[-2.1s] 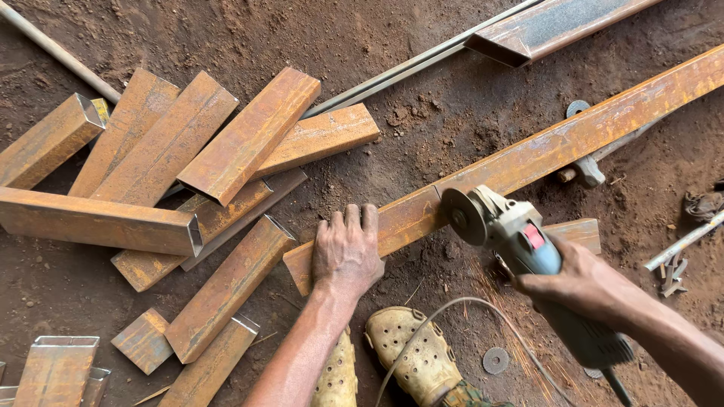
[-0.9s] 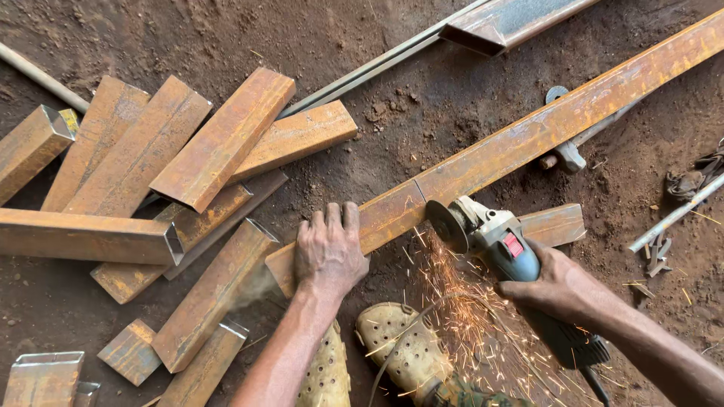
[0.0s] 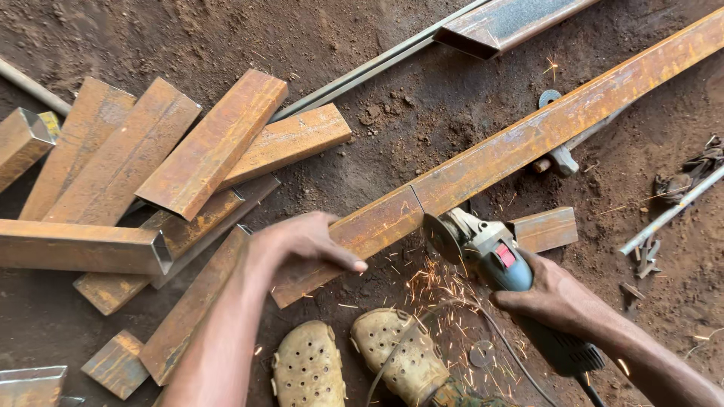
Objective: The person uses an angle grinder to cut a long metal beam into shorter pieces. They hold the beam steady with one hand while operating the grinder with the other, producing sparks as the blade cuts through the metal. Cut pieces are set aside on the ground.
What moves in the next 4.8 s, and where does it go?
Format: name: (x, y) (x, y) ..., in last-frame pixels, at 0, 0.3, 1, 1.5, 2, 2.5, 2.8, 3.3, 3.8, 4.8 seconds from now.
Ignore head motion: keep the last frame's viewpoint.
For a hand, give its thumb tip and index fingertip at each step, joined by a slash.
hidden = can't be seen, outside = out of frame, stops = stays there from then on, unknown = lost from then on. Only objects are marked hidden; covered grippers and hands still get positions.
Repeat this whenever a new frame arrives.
blue angle grinder: (515, 278) (548, 297) (536, 281) (533, 276) (521, 268) (522, 261) (525, 265) (522, 264) (520, 260) (545, 280)
left hand: (367, 276)/(340, 221) (356, 281)/(351, 241) (318, 254)/(350, 213) (316, 231)/(345, 204) (320, 242)/(348, 208) (320, 237)/(349, 205) (327, 239)/(350, 208) (324, 242)/(351, 207) (321, 234)/(347, 207) (330, 259)/(335, 224)
right hand: (499, 300)/(511, 267) (532, 324)/(540, 282) (513, 303)/(537, 246) (510, 299)/(536, 235) (499, 286)/(523, 230) (505, 281)/(523, 224) (501, 283)/(525, 231) (501, 281)/(518, 247) (496, 278)/(516, 239) (522, 302)/(537, 275)

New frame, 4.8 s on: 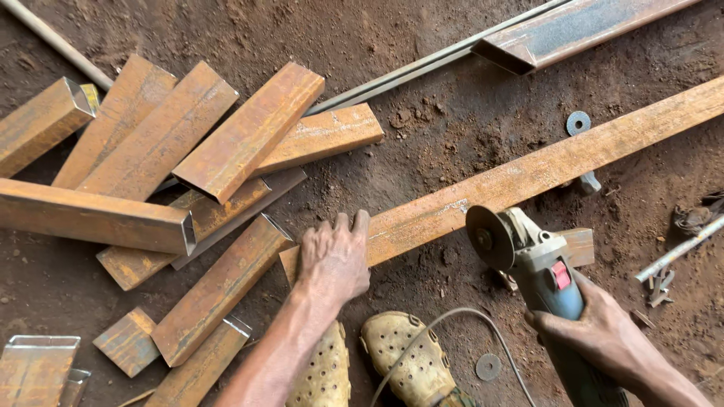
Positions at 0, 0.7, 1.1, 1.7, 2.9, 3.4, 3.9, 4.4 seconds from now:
blue angle grinder: (557, 300) (568, 304) (615, 294) (583, 300) (545, 314) (543, 305) (542, 297) (538, 287)
long rusty steel beam: (511, 181) (515, 178) (510, 145) (538, 196) (514, 208) stops
left hand: (344, 257)/(352, 224) (340, 268)/(338, 227) (321, 223)/(331, 173) (351, 278)/(362, 247) (357, 285)/(365, 248) (360, 284)/(365, 247) stops
right hand: (532, 319)/(548, 294) (544, 323)/(556, 291) (591, 324)/(599, 294) (563, 328)/(571, 297) (521, 333)/(541, 302) (521, 323)/(538, 297) (515, 312)/(534, 288) (517, 305)/(530, 280)

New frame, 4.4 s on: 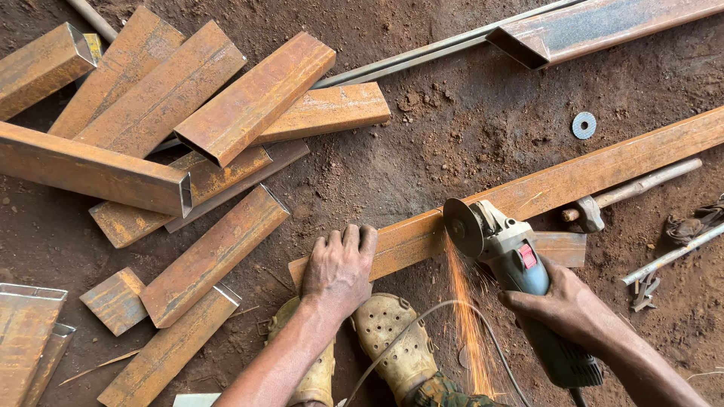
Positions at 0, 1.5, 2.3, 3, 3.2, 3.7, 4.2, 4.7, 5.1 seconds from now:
blue angle grinder: (527, 283) (533, 302) (530, 295) (528, 288) (530, 288) (528, 285) (526, 268) (567, 282) (531, 318)
long rusty steel beam: (514, 199) (509, 201) (512, 200) (512, 200) (513, 199) (513, 199) (516, 198) (551, 187) (536, 194)
right hand: (505, 297)/(520, 276) (510, 317)/(528, 292) (510, 311)/(525, 293) (511, 305)/(526, 284) (511, 303)/(524, 286) (511, 303)/(525, 280) (509, 288)/(524, 256) (543, 302)/(556, 284) (517, 337)/(527, 294)

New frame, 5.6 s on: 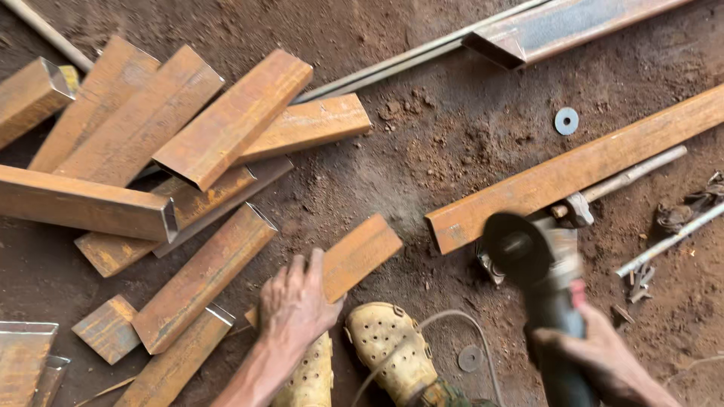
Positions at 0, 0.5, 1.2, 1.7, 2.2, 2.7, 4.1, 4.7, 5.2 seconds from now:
blue angle grinder: (552, 311) (676, 313) (614, 265) (585, 243) (581, 234) (575, 233) (514, 305) (494, 289) (483, 257)
short rusty steel tube piece: (334, 269) (496, 210) (361, 262) (390, 249) (388, 251) (385, 251) (367, 251) (366, 250) (361, 253)
left hand: (343, 296)/(319, 242) (462, 234)/(488, 173) (326, 289)/(349, 228) (382, 254)/(391, 216) (378, 251)/(386, 220) (381, 245)/(381, 225) (370, 282)/(370, 218) (360, 284)/(358, 219) (361, 283)/(358, 218)
right hand: (534, 332)/(544, 311) (673, 313)/(654, 289) (606, 275)/(573, 272) (576, 259)/(566, 236) (564, 208)/(555, 213) (569, 203)/(562, 218) (503, 322)/(506, 290) (484, 308)/(489, 267) (473, 276)/(482, 240)

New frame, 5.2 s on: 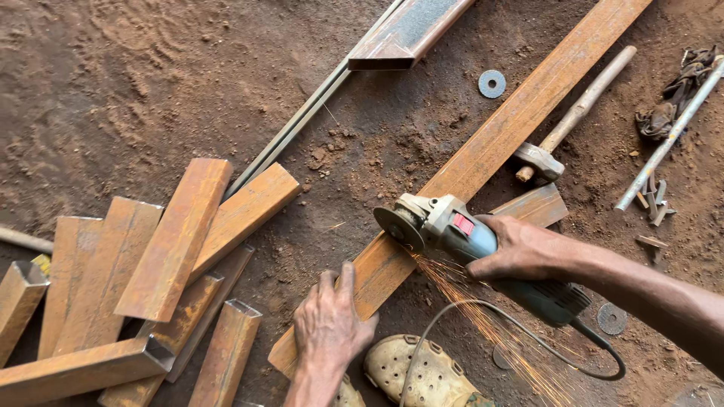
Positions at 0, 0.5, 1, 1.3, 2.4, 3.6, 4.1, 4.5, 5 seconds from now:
blue angle grinder: (477, 246) (516, 251) (521, 277) (523, 280) (534, 277) (537, 277) (529, 264) (519, 253) (510, 235)
long rusty steel beam: (481, 156) (481, 156) (495, 146) (489, 149) (478, 166) (476, 171) (479, 168) stops
short rusty steel tube piece: (345, 303) (212, 305) (103, 309) stops
left hand: (373, 320)/(344, 260) (249, 326)/(174, 288) (361, 319)/(337, 274) (347, 309)/(334, 270) (350, 313)/(341, 269) (358, 310)/(345, 266) (355, 304)/(346, 266) stops
right hand: (471, 273)/(473, 227) (496, 273)/(503, 248) (518, 309)/(513, 245) (518, 308)/(516, 254) (527, 305)/(534, 269) (524, 303)/(532, 265) (517, 291)/(529, 255) (506, 278)/(519, 247) (502, 263)/(514, 233)

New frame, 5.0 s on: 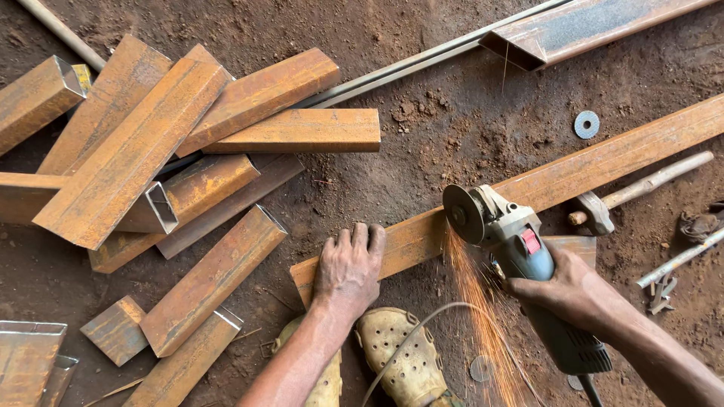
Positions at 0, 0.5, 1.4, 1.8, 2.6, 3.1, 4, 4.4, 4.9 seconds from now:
blue angle grinder: (528, 267) (539, 299) (530, 281) (536, 299) (531, 288) (529, 285) (522, 279) (521, 274) (532, 299)
right hand: (512, 287)/(529, 267) (517, 318)/(535, 292) (507, 299)/(530, 274) (519, 319)/(537, 293) (514, 309)/(535, 288) (509, 305)/(527, 284) (503, 297)/(522, 276) (505, 293)/(526, 268) (516, 318)/(533, 294)

